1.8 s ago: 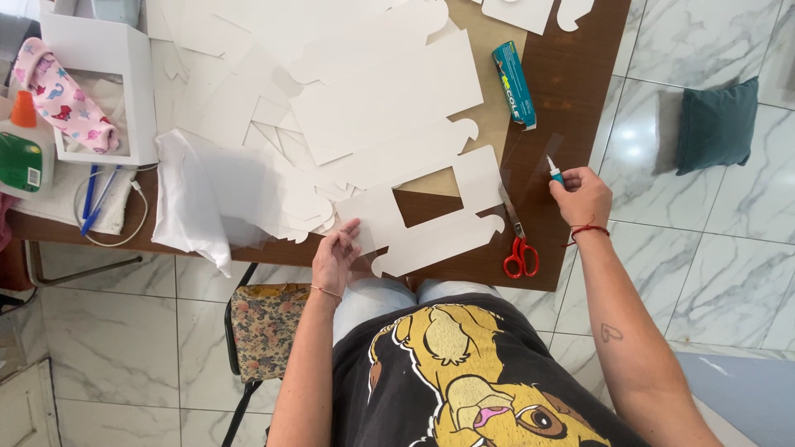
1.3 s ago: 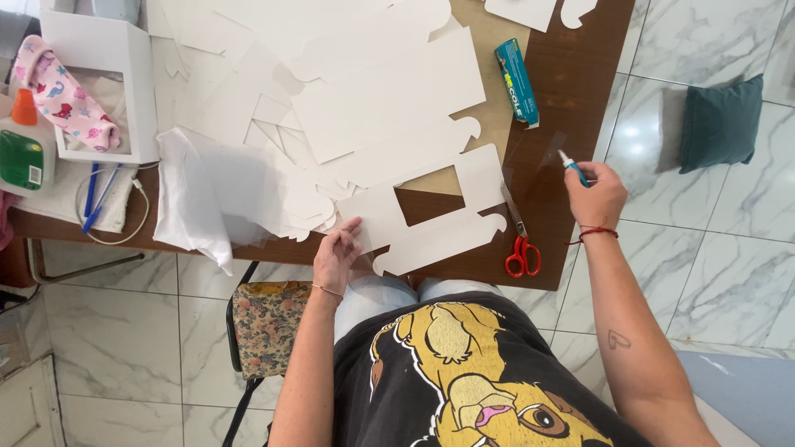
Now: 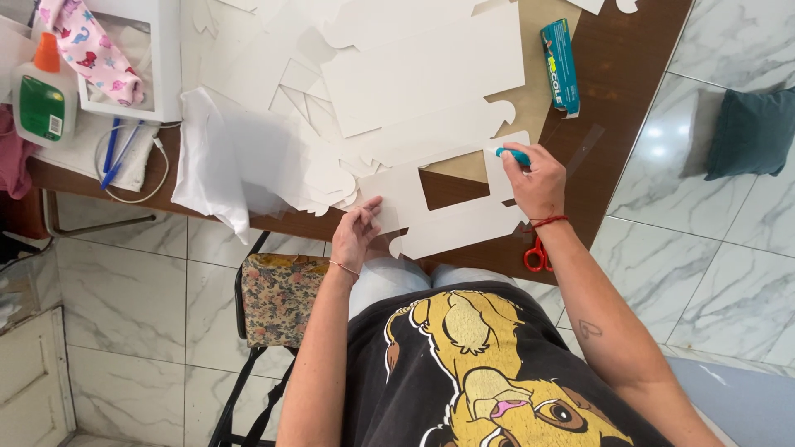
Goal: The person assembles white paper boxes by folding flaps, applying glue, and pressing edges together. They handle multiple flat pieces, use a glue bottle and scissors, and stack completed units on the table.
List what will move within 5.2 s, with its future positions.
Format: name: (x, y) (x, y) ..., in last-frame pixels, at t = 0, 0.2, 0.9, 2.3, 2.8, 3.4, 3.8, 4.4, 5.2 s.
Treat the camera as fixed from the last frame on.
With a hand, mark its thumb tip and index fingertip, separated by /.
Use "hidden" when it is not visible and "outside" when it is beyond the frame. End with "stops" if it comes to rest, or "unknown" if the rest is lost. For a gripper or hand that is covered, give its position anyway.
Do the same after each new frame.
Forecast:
small teal glue tube: (515, 156) (518, 172) (519, 208) (467, 221) (437, 193) (442, 207) (438, 167) (504, 153) (591, 191)
clear plastic window sheet: hidden hidden hidden (366, 255) (365, 254) (366, 254) (366, 253) (366, 252) (418, 234)
left hand: (357, 211)/(361, 225) (357, 210)/(361, 225) (359, 212)/(362, 227) (357, 212)/(362, 226) (355, 211)/(365, 226) (355, 211)/(375, 213) (355, 211)/(367, 224) stops
right hand: (505, 153)/(504, 147) (509, 168)/(506, 163) (512, 204)/(510, 200) (456, 221)/(452, 214) (428, 191)/(425, 185) (430, 206)/(427, 201) (429, 165)/(428, 159) (496, 148)/(495, 144) (581, 190)/(595, 189)

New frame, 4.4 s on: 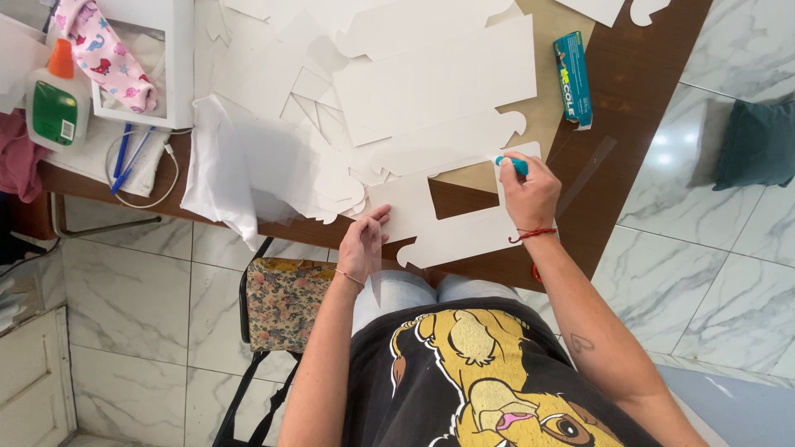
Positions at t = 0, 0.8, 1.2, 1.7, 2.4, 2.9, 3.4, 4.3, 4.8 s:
small teal glue tube: (514, 165) (601, 204) (595, 204) stops
clear plastic window sheet: (374, 262) (427, 245) (450, 243) (467, 236) (461, 188) stops
left hand: (364, 220)/(373, 235) (367, 221)/(376, 236) (393, 216)/(400, 230) (412, 215)/(423, 224) (431, 189)/(405, 191) (431, 184)/(402, 188) (433, 183)/(402, 188) (437, 216)/(428, 180) (433, 216)/(427, 180)
right hand: (506, 161)/(505, 157) (591, 202)/(606, 202) (585, 204)/(601, 205) (561, 201)/(549, 204) (502, 180)/(509, 173) (497, 180)/(506, 173) (498, 178)/(507, 174) (495, 176)/(506, 173) (496, 164)/(509, 169)

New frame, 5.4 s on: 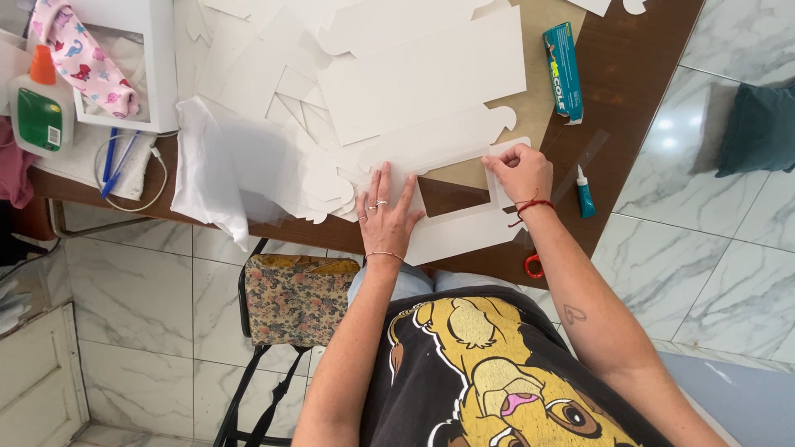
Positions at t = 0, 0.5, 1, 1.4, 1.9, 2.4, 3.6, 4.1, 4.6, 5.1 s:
left hand: (422, 214)/(414, 176) (422, 215)/(415, 174) (422, 217)/(415, 175) (422, 218)/(414, 174) (422, 217)/(413, 174) (422, 216)/(413, 175) (423, 217)/(414, 176) (397, 203)/(405, 180) (409, 215)/(404, 179) (383, 223)/(355, 208)
right hand: (485, 160)/(500, 163) (482, 177)/(487, 154) (474, 182)/(476, 157) (431, 191)/(420, 175) (478, 174)/(469, 158) (503, 208)/(490, 189) (496, 223)/(484, 216) (422, 200)/(409, 185) (439, 236)/(423, 227) (512, 221)/(519, 213)

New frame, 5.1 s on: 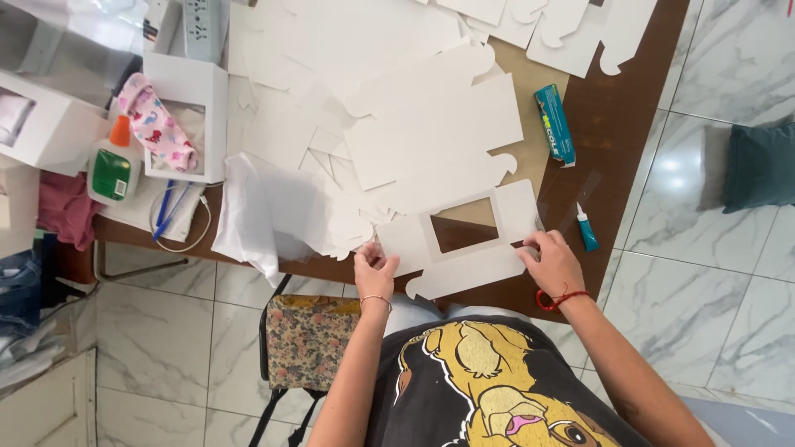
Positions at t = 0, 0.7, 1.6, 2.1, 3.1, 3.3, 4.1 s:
flat white box blank with window: (440, 174) (391, 183) outside outside outside outside hidden
clear plastic window sheet: (463, 225) (437, 223) outside outside outside outside hidden
flat white box blank with window: hidden hidden (359, 78) (359, 78) (356, 84) (368, 84) (415, 80)
left hand: (400, 257)/(374, 244) (365, 229)/(348, 245) outside/(495, 18) (424, 181)/(419, 176) (380, 234)/(336, 186) (384, 243)/(335, 188) (386, 267)/(386, 264)
right hand: (518, 253)/(525, 246) (497, 240)/(479, 255) (489, 201)/(485, 196) (464, 146)/(462, 137) (430, 101)/(437, 97) (434, 121)/(436, 111) (534, 108)/(552, 88)

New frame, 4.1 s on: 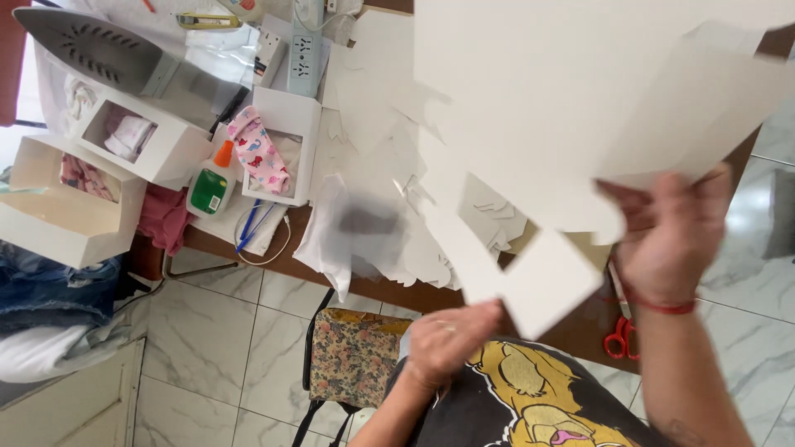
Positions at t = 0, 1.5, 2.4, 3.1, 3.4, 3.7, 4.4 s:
flat white box blank with window: (540, 143) (537, 222) stops
clear plastic window sheet: hidden (401, 256) (527, 264) stops
left hand: (492, 314)/(496, 313) (408, 313)/(407, 288) (496, 263)/(493, 238) (477, 266)/(477, 242) stops
right hand: (664, 179)/(685, 162) (581, 275)/(589, 249) (564, 274)/(566, 271) (547, 272)/(561, 264) stops

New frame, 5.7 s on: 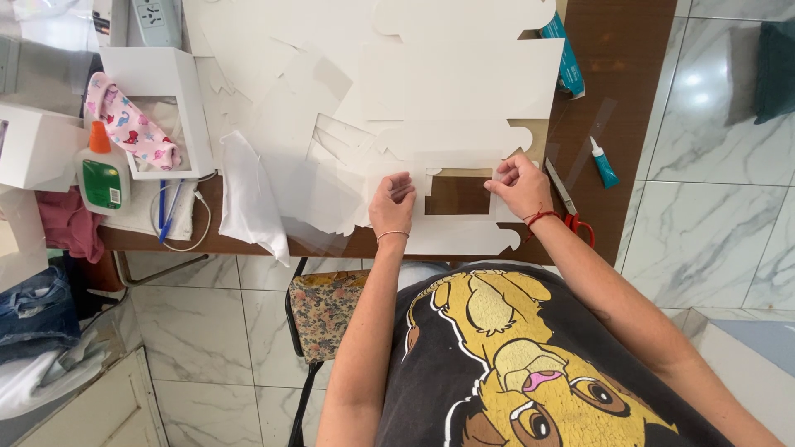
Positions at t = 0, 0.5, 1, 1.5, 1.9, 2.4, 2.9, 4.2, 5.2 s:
clear plastic window sheet: (456, 185) (456, 185) (455, 184) (459, 166) (454, 127) (441, 100) (434, 100) (455, 189) (455, 183)
red-handled scissors: (570, 211) (570, 211) (570, 211) (570, 211) (570, 211) (576, 214) (583, 223) (567, 211) (567, 211)
left hand: (412, 196)/(407, 175) (412, 196)/(406, 176) (413, 196)/(407, 176) (396, 173)/(400, 160) (445, 174)/(437, 158) (434, 165)/(419, 158) (426, 173)/(410, 166) (425, 215)/(413, 203) (420, 202)/(403, 188)
right hand: (488, 186)/(500, 174) (488, 187)/(500, 174) (489, 186)/(501, 174) (505, 176)/(508, 174) (525, 231)/(537, 209) (565, 246)/(582, 219) (565, 247)/(580, 233) (492, 201)/(495, 186) (485, 195)/(495, 185)

